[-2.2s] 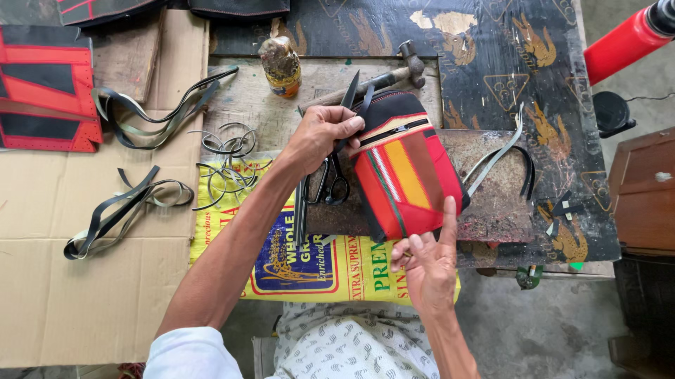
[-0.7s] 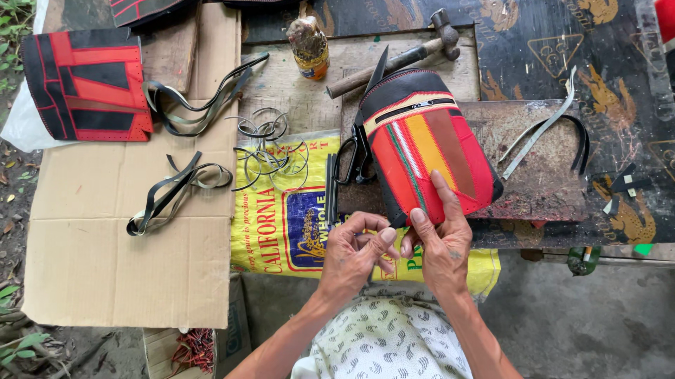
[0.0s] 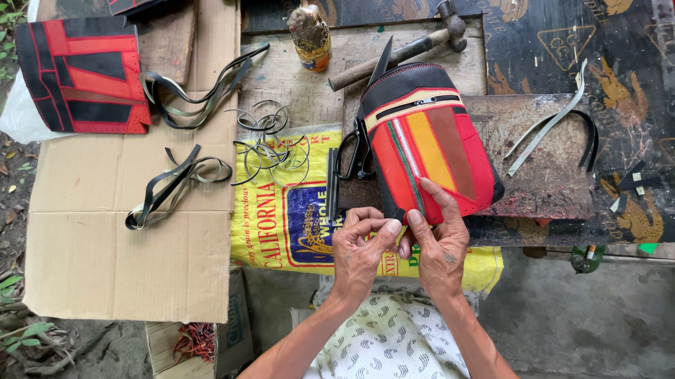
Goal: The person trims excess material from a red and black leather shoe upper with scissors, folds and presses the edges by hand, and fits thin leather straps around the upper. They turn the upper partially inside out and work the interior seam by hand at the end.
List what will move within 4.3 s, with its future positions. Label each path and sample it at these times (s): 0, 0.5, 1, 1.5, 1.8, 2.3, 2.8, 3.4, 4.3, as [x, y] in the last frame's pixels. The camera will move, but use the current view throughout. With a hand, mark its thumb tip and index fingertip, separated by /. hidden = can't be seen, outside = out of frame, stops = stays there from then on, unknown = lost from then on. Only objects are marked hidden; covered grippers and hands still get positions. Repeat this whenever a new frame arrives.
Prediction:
thin black leather strap: hidden hidden hidden hidden [402, 223] [403, 225] [406, 225] [408, 225] [437, 208]
left hand: [395, 228]/[397, 226] [397, 227]/[398, 227] [397, 227]/[398, 228] [399, 234]/[400, 228] [398, 239]/[399, 239] [394, 243]/[395, 247] [395, 245]/[398, 245] [396, 241]/[398, 240] [422, 226]/[421, 227]
right hand: [411, 214]/[423, 183] [412, 215]/[422, 185] [411, 217]/[423, 187] [412, 209]/[427, 186] [416, 207]/[432, 183] [418, 205]/[437, 180] [423, 205]/[439, 182] [434, 204]/[443, 181] [461, 189]/[470, 168]

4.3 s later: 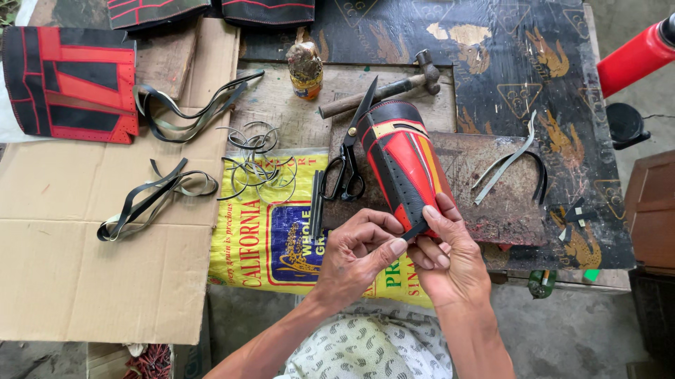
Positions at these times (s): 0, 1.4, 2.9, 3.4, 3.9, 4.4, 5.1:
red and black leather upper with zipper: [404, 166] [411, 157] [431, 157] [432, 159] [435, 160] [429, 155] [423, 157]
thin black leather strap: [413, 231] [440, 218] [466, 206] [469, 206] [475, 206] [474, 199] hidden
left hand: [400, 247]/[398, 248] [427, 224]/[425, 224] [448, 214]/[436, 208] [454, 216]/[437, 207] [459, 212]/[447, 202] [439, 210]/[439, 199] [408, 199]/[438, 151]
right hand: [435, 214]/[442, 197] [466, 197]/[463, 187] [502, 196]/[503, 205] [507, 196]/[509, 209] [512, 198]/[507, 206] [454, 197]/[494, 180] [449, 205]/[476, 172]

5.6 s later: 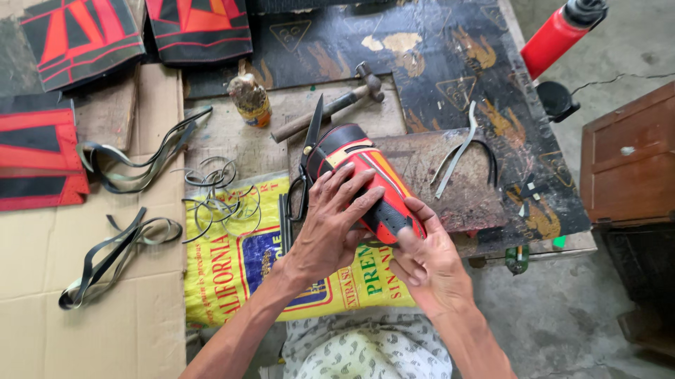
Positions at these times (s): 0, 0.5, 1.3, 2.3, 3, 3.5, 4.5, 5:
red and black leather upper with zipper: [366, 181] [375, 195] [377, 158] [366, 149] stops
large black scissors: [305, 163] [305, 163] [305, 163] [243, 195] [313, 249] [322, 242] [324, 244] [292, 223]
thin black leather strap: hidden [404, 258] [371, 187] [380, 182] [372, 175] [371, 174] [366, 174] [443, 123]
left hand: [364, 233]/[381, 188] [323, 192]/[320, 159] [369, 127]/[357, 116] [241, 264]/[236, 248] [277, 296]/[281, 261] [286, 289]/[289, 257] [287, 292]/[295, 265] [259, 275]/[269, 251]
right hand: [408, 236]/[412, 206] [481, 222]/[458, 214] [407, 256]/[392, 249] [377, 185]/[378, 173] [363, 180]/[360, 158] [359, 180]/[357, 159] [357, 180]/[355, 161] [439, 149]/[441, 117]

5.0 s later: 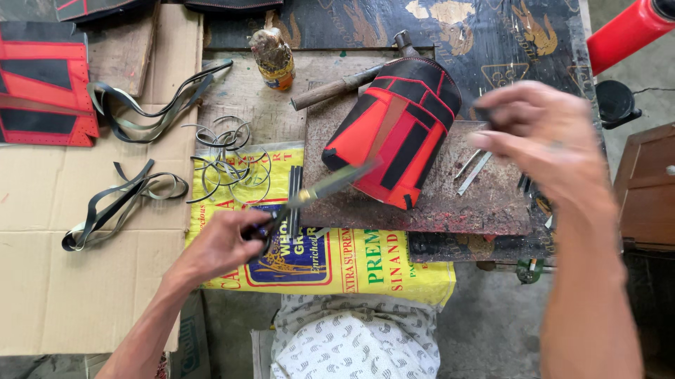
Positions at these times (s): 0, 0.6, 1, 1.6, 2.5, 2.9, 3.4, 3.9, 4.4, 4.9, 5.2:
red and black leather upper with zipper: [392, 132] [392, 132] [391, 132] [395, 123] [376, 126] [369, 115] [376, 117] [387, 141] [413, 154] [383, 152] [382, 171]
large black scissors: [301, 198] [274, 152] stops
thin black leather strap: [483, 114] [535, 182] stops
left hand: [261, 244]/[275, 221] [270, 188]/[262, 180] [377, 207]/[376, 192] [401, 168]/[401, 171] [402, 183]/[391, 185] [394, 153]/[379, 154] [392, 142]/[377, 143] [399, 191]/[397, 183] [359, 147]/[419, 122] [380, 162]/[399, 114] [416, 256]/[425, 194]
right hand: [472, 141]/[481, 106] [450, 212]/[453, 184] [425, 197]/[426, 168] [443, 169]/[458, 138] [439, 168]/[433, 143] [409, 151]/[407, 126] [410, 160]/[413, 117] [423, 182]/[436, 171] [402, 207]/[436, 100] [408, 150]/[399, 108] [408, 133]/[414, 91]

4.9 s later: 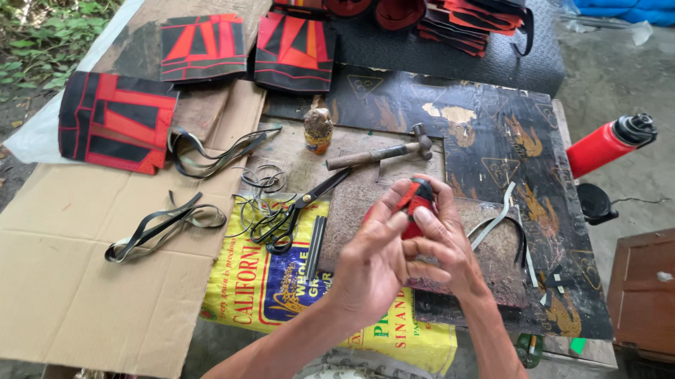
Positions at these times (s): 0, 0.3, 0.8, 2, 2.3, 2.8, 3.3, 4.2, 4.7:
red and black leather upper with zipper: [406, 207] [400, 226] [403, 258] [398, 254] [396, 258] [397, 257] [399, 233] [396, 243] [399, 244]
left hand: [400, 216]/[415, 183] [425, 302]/[436, 248] [404, 224]/[408, 194] [408, 214]/[420, 189] [403, 225]/[417, 187] [404, 227]/[416, 190] [416, 200]/[408, 156] [402, 224]/[400, 176] [406, 225]/[403, 178]
right hand: [422, 213]/[415, 179] [422, 200]/[427, 168] [428, 225]/[420, 189] [418, 217]/[413, 196] [426, 226]/[413, 197] [418, 229]/[413, 195] [421, 199]/[418, 185] [419, 224]/[411, 205] [416, 224]/[412, 203]

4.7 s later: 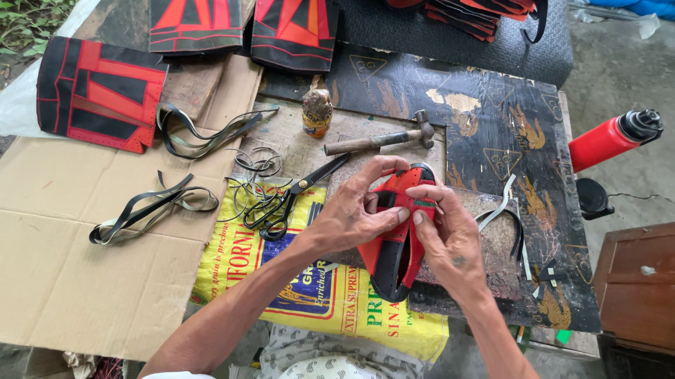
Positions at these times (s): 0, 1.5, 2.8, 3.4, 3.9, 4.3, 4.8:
red and black leather upper with zipper: [397, 234] [403, 228] [406, 217] stops
left hand: [404, 215]/[404, 167] [400, 228]/[401, 202] [396, 265]/[407, 189] [396, 261]/[404, 191] [397, 261]/[405, 191] [400, 251]/[403, 192] [398, 240]/[403, 191]
right hand: [415, 214]/[411, 193] [415, 225]/[414, 205] [408, 271]/[412, 194] [419, 264]/[411, 199] [409, 264]/[410, 198] [415, 260]/[412, 198] [415, 247]/[412, 198]

